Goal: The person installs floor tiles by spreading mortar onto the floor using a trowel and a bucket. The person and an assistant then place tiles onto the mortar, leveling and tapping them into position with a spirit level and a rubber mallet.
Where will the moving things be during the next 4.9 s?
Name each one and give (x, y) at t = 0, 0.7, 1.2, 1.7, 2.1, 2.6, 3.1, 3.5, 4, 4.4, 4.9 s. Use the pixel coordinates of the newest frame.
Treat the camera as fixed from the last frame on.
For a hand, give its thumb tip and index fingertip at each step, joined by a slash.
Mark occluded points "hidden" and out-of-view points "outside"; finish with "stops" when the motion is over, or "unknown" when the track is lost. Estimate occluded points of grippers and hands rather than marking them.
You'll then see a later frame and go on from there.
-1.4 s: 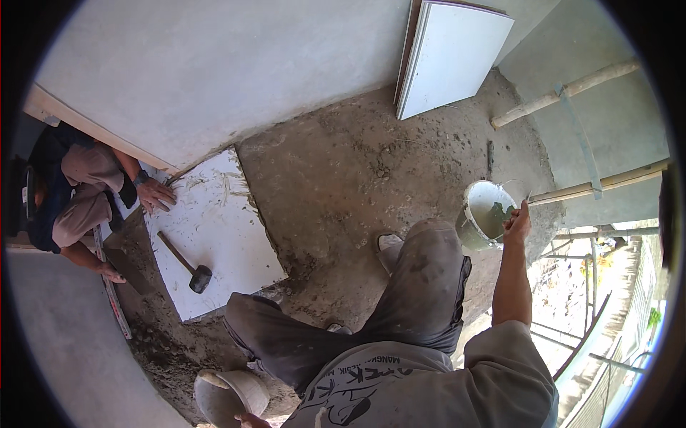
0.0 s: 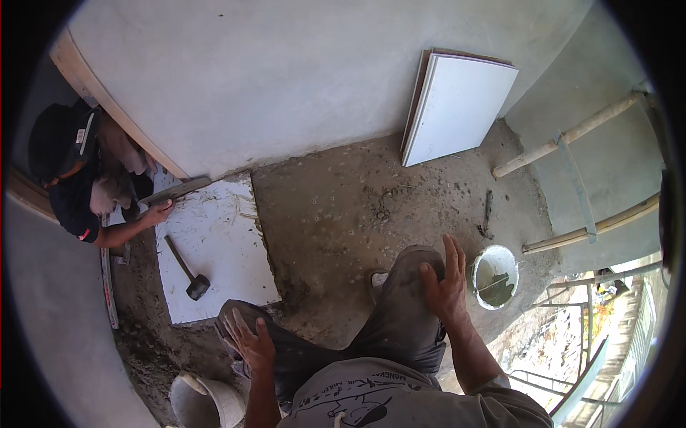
left hand: (261, 320)/(233, 311) (259, 303)/(237, 295) (296, 293)/(259, 290) (276, 158)/(233, 157) (292, 117)/(248, 131) (266, 124)/(222, 132) (236, 149)/(196, 165) (222, 188)/(185, 202) (193, 220)/(164, 231) (199, 222)/(170, 233) (190, 224)/(164, 240)
right hand: (433, 264)/(454, 236) (391, 182)/(399, 159) outside outside outside outside stops

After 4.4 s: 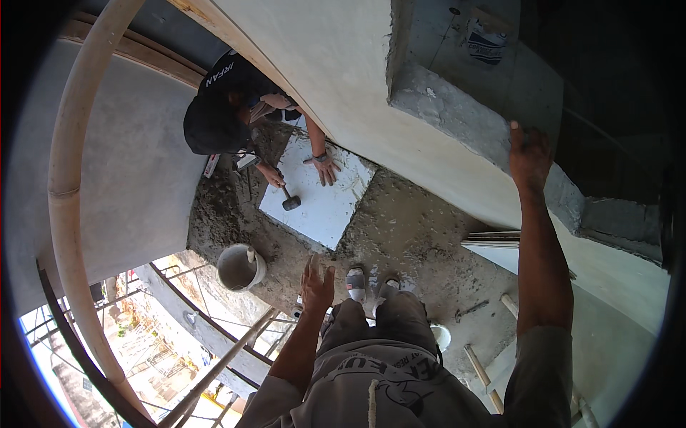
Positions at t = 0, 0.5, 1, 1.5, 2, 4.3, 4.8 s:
left hand: (332, 270)/(316, 255) (328, 270)/(312, 256) (323, 272)/(305, 258) (325, 285)/(307, 273) (318, 294)/(298, 287) (355, 338)/(344, 338) (353, 338)/(343, 340)

